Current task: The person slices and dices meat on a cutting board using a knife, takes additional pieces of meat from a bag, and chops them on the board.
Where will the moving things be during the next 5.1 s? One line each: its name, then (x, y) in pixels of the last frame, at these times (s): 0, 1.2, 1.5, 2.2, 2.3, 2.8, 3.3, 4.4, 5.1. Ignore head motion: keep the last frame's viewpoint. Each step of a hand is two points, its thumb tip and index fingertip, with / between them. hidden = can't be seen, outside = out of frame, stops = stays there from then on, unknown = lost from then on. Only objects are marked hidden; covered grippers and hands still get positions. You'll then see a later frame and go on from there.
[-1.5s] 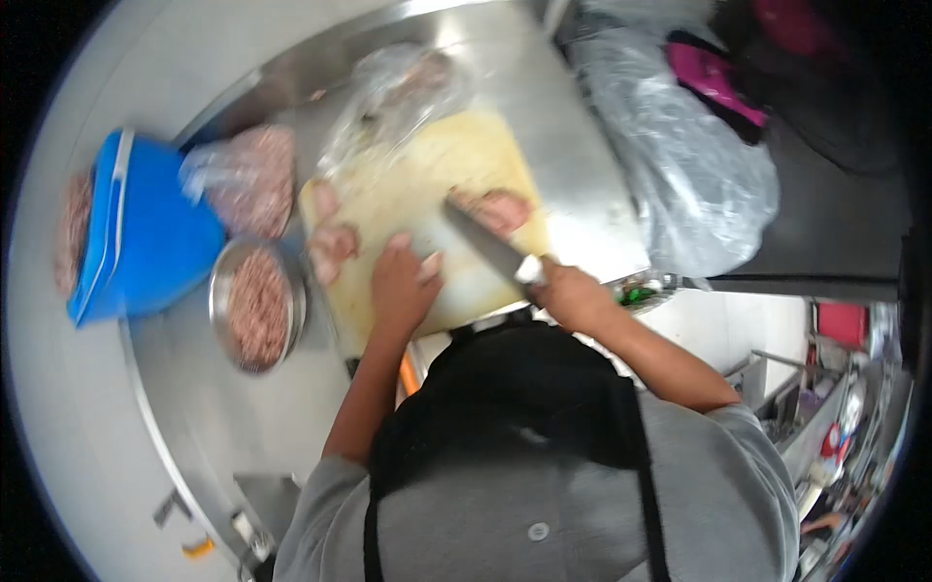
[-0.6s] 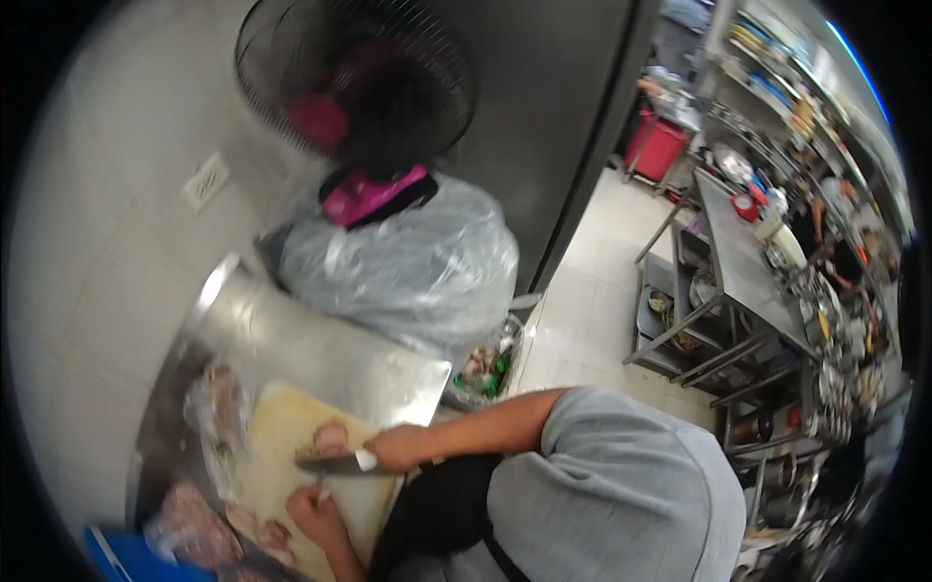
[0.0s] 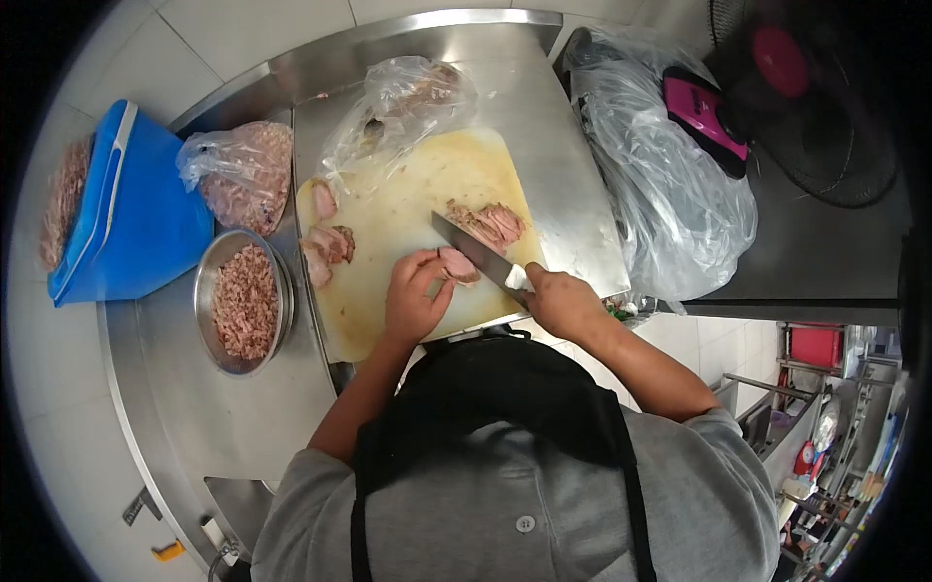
chef's knife with white collar: (488, 260) (445, 257) (444, 258) (452, 267) (436, 253) (446, 262) (475, 256) (447, 246) (422, 243)
small pale meat slice: (322, 199) (322, 199) (322, 199) (322, 199) (322, 199) (322, 199) (307, 204) (418, 250) (415, 252)
left hand: (452, 280)/(446, 258) (447, 277)/(447, 271) (442, 273)/(445, 267) (440, 275)/(440, 270) (437, 275)/(438, 271) (380, 253)/(379, 246) (341, 225)/(327, 203) (418, 258)/(418, 253) (416, 265)/(416, 259)
right hand: (529, 293)/(538, 282) (503, 273)/(497, 262) (503, 283)/(494, 274) (505, 294)/(503, 286) (488, 275)/(488, 267) (510, 287)/(503, 278) (507, 289)/(518, 275) (498, 269)/(499, 257) (487, 262)/(482, 256)

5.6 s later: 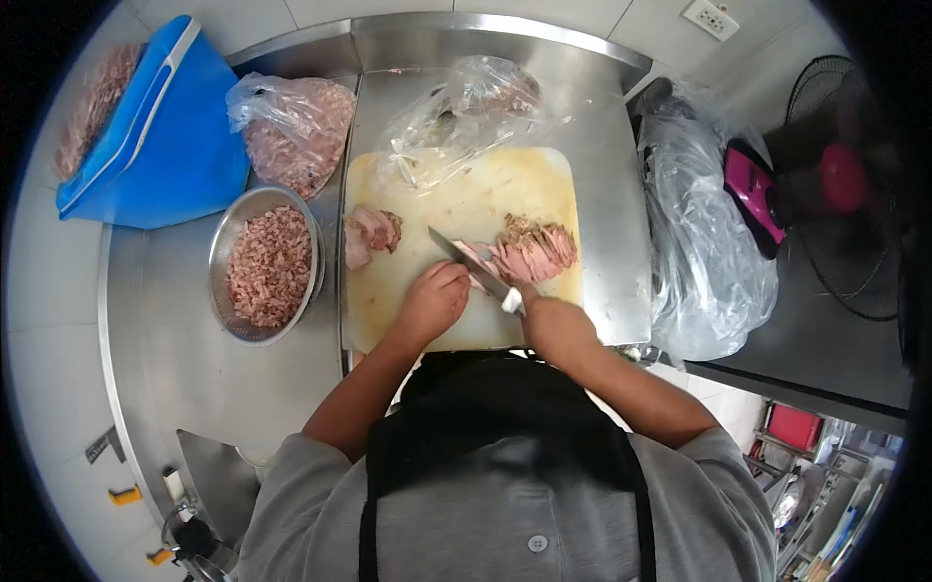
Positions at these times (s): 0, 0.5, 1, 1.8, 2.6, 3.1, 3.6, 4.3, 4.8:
chef's knife with white collar: (486, 278) (512, 288) (517, 278) (496, 271) (492, 279) (514, 308) (476, 274) (499, 303) (471, 280)
stack of browned meat slices: (379, 228) (396, 238) (484, 287) (496, 290) (495, 290) (492, 292) (483, 286) (481, 292) (474, 293)
left hand: (465, 287)/(465, 283) (393, 245)/(397, 220) (486, 318)/(487, 291) (493, 299)/(498, 288) (490, 306)/(492, 296) (485, 304)/(488, 295) (482, 301)/(485, 294) (472, 303)/(478, 299) (471, 304)/(475, 302)
right hand: (536, 313)/(530, 300) (544, 325)/(551, 313) (564, 317)/(561, 305) (552, 314)/(549, 306) (544, 313)/(542, 303) (564, 345)/(559, 335) (534, 314)/(528, 305) (548, 342)/(545, 326) (528, 314)/(524, 306)

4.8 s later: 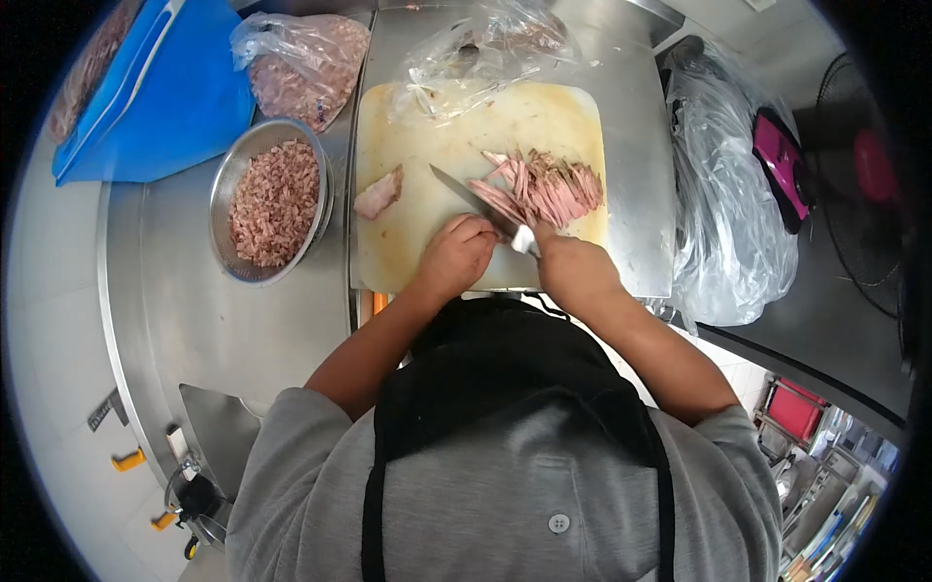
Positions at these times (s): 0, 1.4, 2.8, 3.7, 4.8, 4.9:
chef's knife with white collar: (494, 215) (509, 212) (495, 221) (580, 227) (653, 239) (657, 242)
fatty meat slice: (379, 194) (505, 243) (500, 247) hidden hidden hidden
bunch of pale pink meat strips: (505, 192) (505, 192) (505, 192) (505, 192) (540, 210) (551, 219)
left hand: (493, 241)/(497, 239) (499, 257)/(503, 245) (493, 258)/(495, 251) (478, 260)/(480, 246) (575, 220)/(572, 215) (574, 180)/(573, 172)
right hand: (554, 255)/(550, 246) (566, 256)/(558, 241) (550, 270)/(547, 259) (604, 280)/(619, 271) (651, 290)/(657, 292) (654, 291)/(659, 292)

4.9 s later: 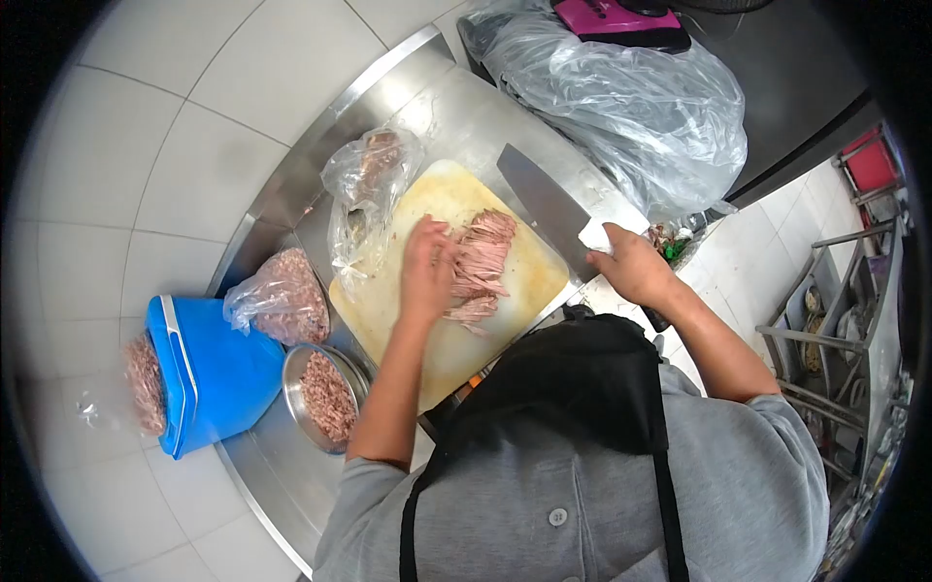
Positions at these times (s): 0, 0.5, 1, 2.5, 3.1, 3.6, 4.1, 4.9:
chef's knife with white collar: (559, 217) (556, 230) (552, 241) (566, 241) (575, 245) (558, 244) (554, 252) (549, 243)
bunch of pale pink meat strips: (469, 285) (465, 286) (467, 287) (474, 287) (473, 289) (480, 295) (429, 304) (401, 312)
left hand: (454, 249)/(448, 246) (433, 240)/(432, 235) (460, 258)/(456, 224) (473, 298)/(473, 224) (487, 268)/(483, 210) (476, 332)/(490, 272) (440, 317)/(437, 291) (483, 301)/(479, 292)

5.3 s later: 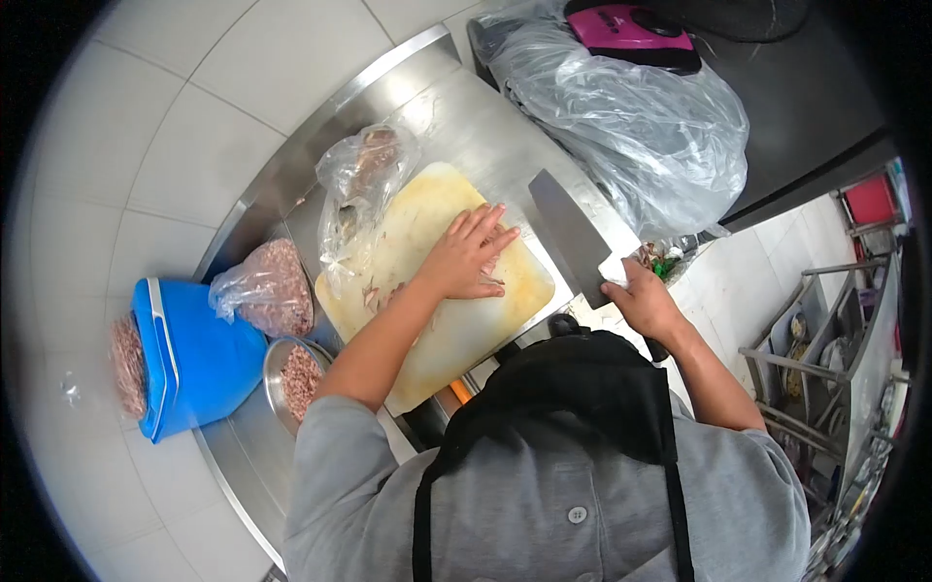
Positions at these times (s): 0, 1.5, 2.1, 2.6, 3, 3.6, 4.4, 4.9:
chef's knife with white collar: (581, 243) (531, 258) (512, 258) (505, 265) (514, 259) (526, 259) (529, 264) (503, 267)
bunch of browned meat strips: (485, 262) (471, 284) (476, 280) (478, 279) (482, 277) (476, 290) stops
left hand: (501, 272)/(507, 233) (455, 265)/(448, 255) (485, 294)/(465, 268) (478, 283)/(463, 266) (495, 270)/(483, 268) (471, 265)/(463, 260) (486, 292)/(463, 256) (479, 291)/(473, 278)
right hand: (605, 285)/(619, 277) (565, 288)/(580, 279) (547, 286)/(562, 275) (558, 297)/(563, 285) (545, 293)/(564, 285) (562, 291)/(576, 282) (564, 294)/(578, 286) (544, 295)/(555, 285)

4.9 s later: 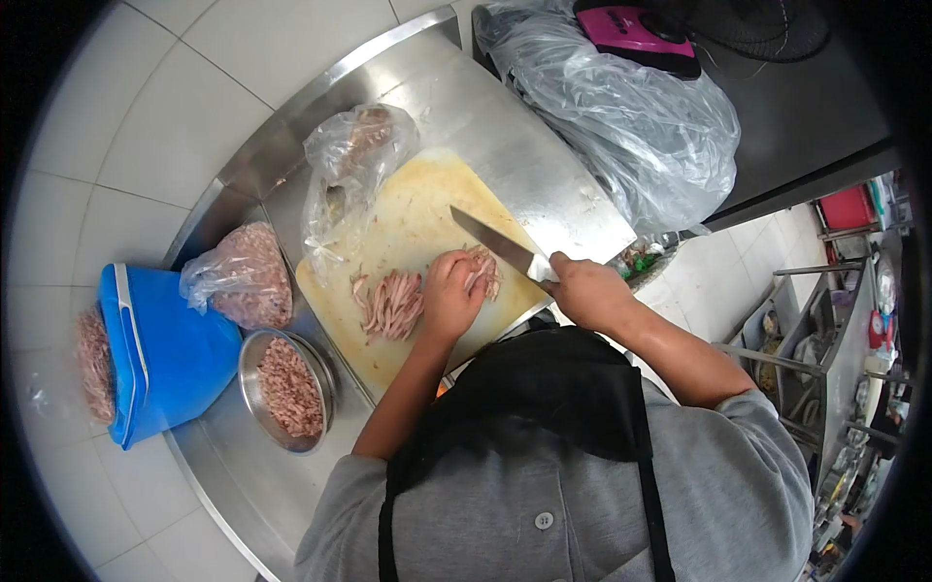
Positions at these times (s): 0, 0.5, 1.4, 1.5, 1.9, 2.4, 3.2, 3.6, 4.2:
chef's knife with white collar: (511, 253) (492, 257) (492, 272) (465, 257) (476, 264) (486, 260) (476, 265) stops
left hand: (482, 278)/(476, 264) (480, 272)/(479, 265) (470, 275)/(468, 268) (471, 275)/(469, 268) (472, 279)/(468, 274) (486, 288)/(474, 269) (473, 279)/(470, 273) (464, 276)/(460, 272) (460, 282)/(453, 276)
right hand: (554, 283)/(563, 273) (552, 287)/(549, 277) (549, 302)/(544, 289) (524, 286)/(517, 273) (534, 294)/(530, 284) (535, 280)/(537, 271) (535, 287)/(531, 277) (535, 286)/(530, 279) (543, 289)/(537, 277)

